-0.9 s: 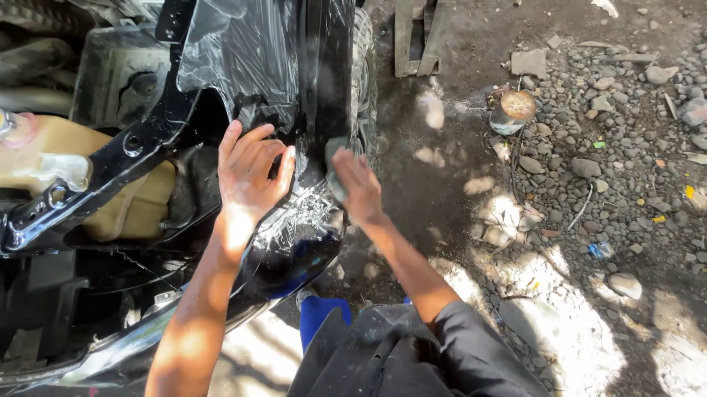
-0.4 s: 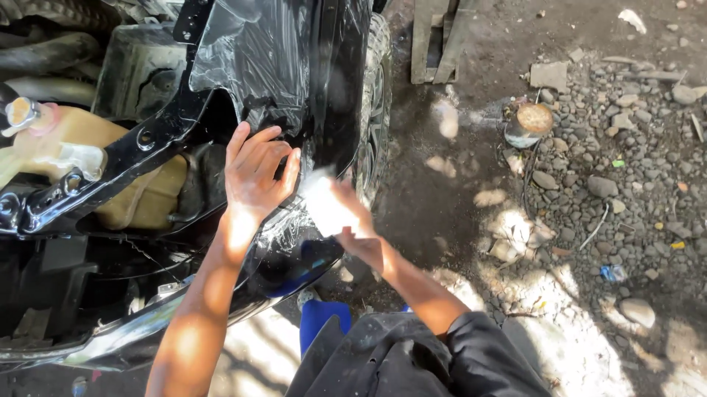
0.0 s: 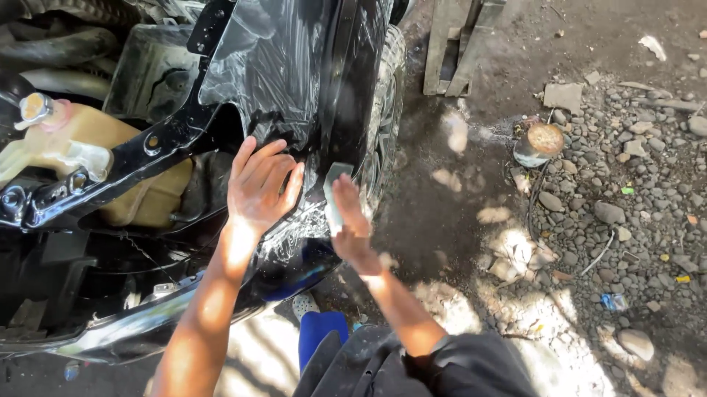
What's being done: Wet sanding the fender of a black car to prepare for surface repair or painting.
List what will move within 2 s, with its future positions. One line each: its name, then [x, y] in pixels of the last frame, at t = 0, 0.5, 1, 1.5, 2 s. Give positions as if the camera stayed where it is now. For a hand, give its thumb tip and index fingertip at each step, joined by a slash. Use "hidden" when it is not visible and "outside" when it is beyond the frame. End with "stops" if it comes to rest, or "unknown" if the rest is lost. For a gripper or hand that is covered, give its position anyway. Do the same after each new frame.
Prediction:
gray-green sandpaper pad: [336, 194] [338, 156] [357, 88] [367, 30] outside
left hand: [298, 165]/[292, 167] [302, 170]/[291, 154] [298, 165]/[289, 156] [299, 168]/[290, 155] [298, 189]/[308, 171]
right hand: [346, 198]/[340, 167] [334, 172]/[344, 138] [349, 123]/[358, 94] [362, 76]/[369, 40] [376, 36]/outside

